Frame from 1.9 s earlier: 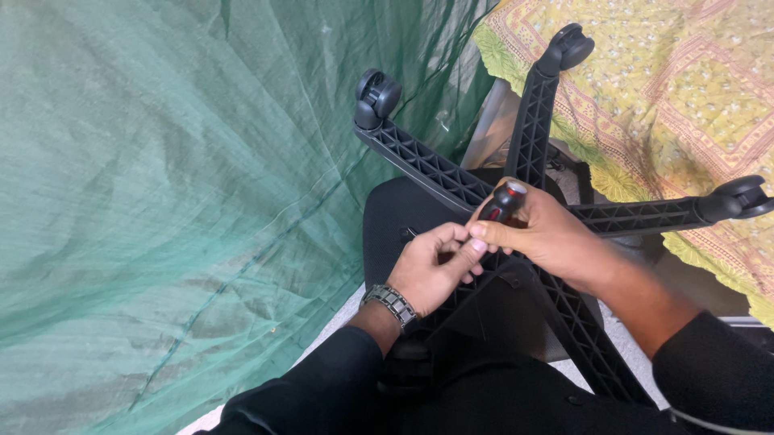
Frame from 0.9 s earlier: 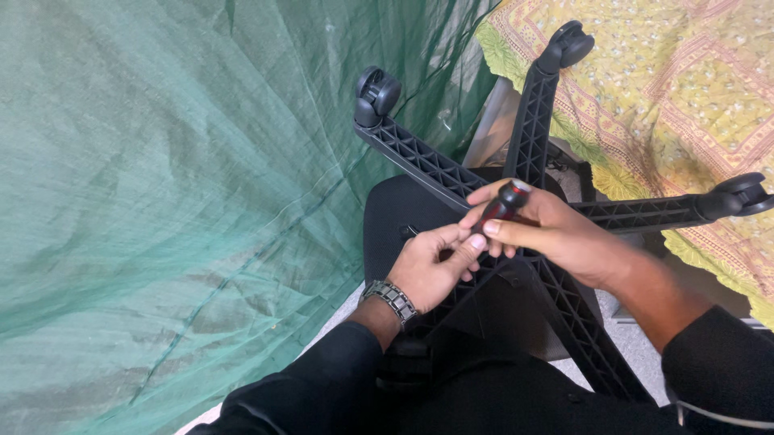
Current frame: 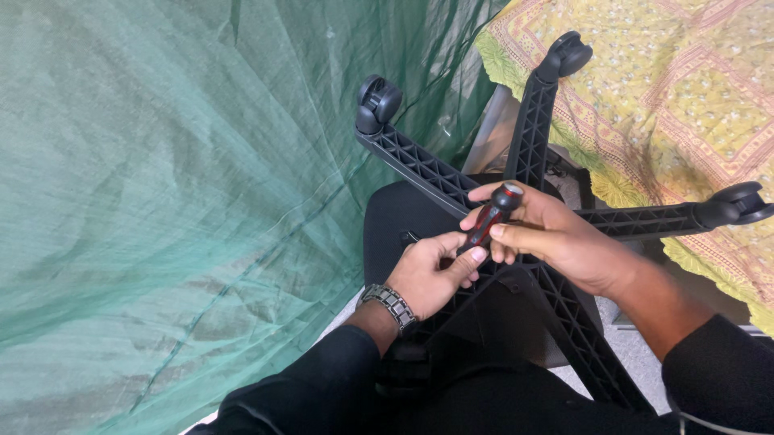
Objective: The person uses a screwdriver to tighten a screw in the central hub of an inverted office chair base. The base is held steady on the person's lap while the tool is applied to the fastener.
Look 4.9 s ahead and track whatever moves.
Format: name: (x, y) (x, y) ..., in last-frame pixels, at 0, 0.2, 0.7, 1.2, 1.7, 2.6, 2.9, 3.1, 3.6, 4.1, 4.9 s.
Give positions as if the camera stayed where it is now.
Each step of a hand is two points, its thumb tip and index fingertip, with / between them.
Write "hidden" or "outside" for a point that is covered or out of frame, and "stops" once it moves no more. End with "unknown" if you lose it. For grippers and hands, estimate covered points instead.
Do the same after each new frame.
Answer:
left hand: (484, 255)/(484, 260) (484, 254)/(478, 251) (483, 251)/(474, 249) (479, 245)/(483, 257) (477, 244)/(479, 252) (476, 237)/(482, 252) (474, 239)/(478, 248) (476, 240)/(481, 255) (479, 245)/(478, 250) stops
right hand: (489, 231)/(470, 204) (478, 231)/(487, 219) (477, 233)/(478, 225) (484, 229)/(473, 212) (495, 234)/(472, 208) (489, 236)/(472, 218) (493, 237)/(475, 209) (482, 237)/(477, 222) (475, 231)/(484, 221) (486, 228)/(467, 207) (486, 236)/(462, 208)

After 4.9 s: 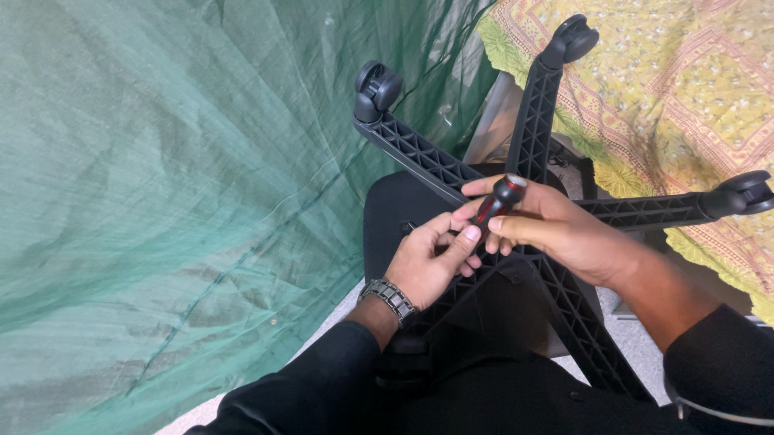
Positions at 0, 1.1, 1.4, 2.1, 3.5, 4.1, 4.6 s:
right hand: (487, 226)/(463, 198) (485, 223)/(471, 207) (477, 218)/(475, 214) (478, 222)/(468, 209) (486, 219)/(467, 198) (477, 227)/(469, 214) (469, 211)/(480, 206)

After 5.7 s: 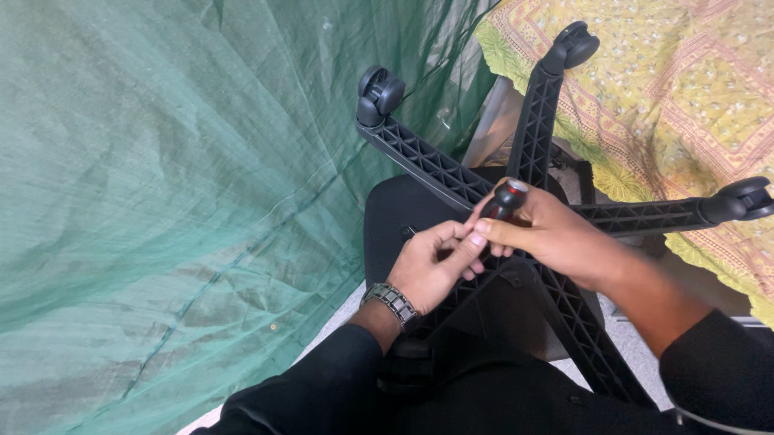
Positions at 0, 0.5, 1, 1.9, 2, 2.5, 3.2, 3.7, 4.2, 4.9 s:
right hand: (477, 227)/(471, 220) (478, 225)/(478, 218) (483, 227)/(463, 201) (482, 220)/(475, 208) (478, 216)/(485, 207) (484, 222)/(465, 202) (473, 223)/(483, 212) (480, 223)/(469, 210) (488, 227)/(472, 207) (472, 218)/(481, 215)

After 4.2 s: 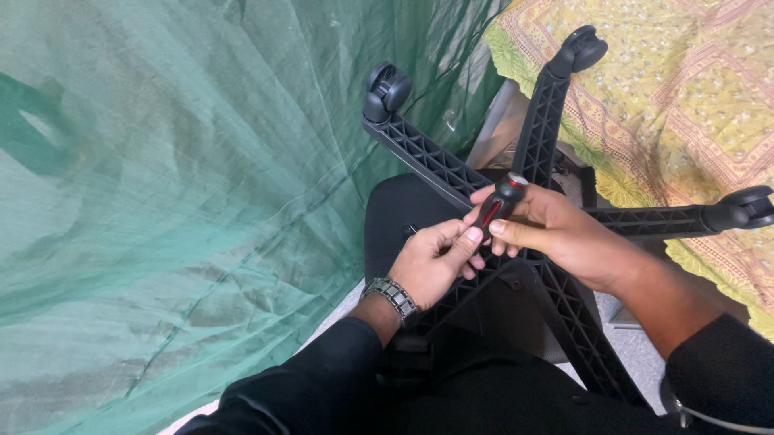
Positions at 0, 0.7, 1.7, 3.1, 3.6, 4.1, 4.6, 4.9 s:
right hand: (495, 229)/(479, 208) (479, 220)/(487, 217) (496, 226)/(482, 208) (495, 224)/(484, 212) (488, 219)/(486, 210) (486, 225)/(488, 211) (486, 219)/(489, 207) (496, 223)/(481, 201)

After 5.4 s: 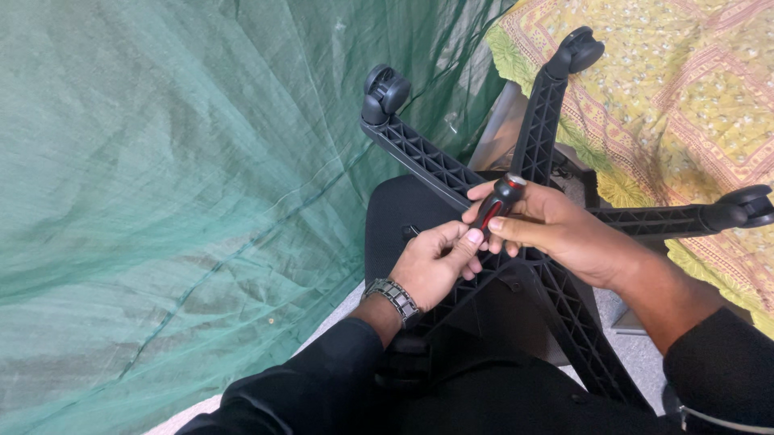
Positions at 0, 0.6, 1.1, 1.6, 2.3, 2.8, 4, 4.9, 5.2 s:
right hand: (491, 226)/(473, 202) (482, 228)/(478, 217) (481, 227)/(480, 218) (486, 228)/(481, 214) (489, 226)/(472, 199) (492, 228)/(473, 214) (470, 223)/(481, 213) (469, 219)/(476, 210) (484, 221)/(473, 207)

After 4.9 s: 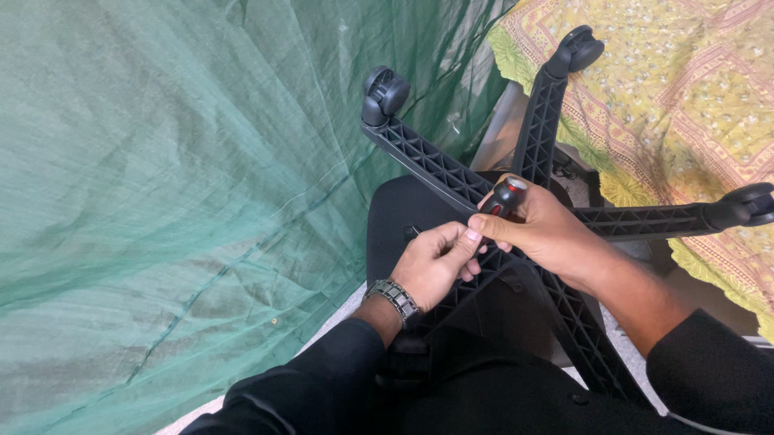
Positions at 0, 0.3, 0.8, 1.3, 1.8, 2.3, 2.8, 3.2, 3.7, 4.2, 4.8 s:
right hand: (471, 220)/(478, 211) (486, 221)/(475, 208) (478, 222)/(483, 209) (473, 220)/(485, 212) (478, 223)/(479, 211) (481, 231)/(473, 215) (487, 229)/(472, 204) (478, 226)/(479, 215) (486, 234)/(471, 204) (484, 226)/(467, 204) (485, 222)/(489, 210)

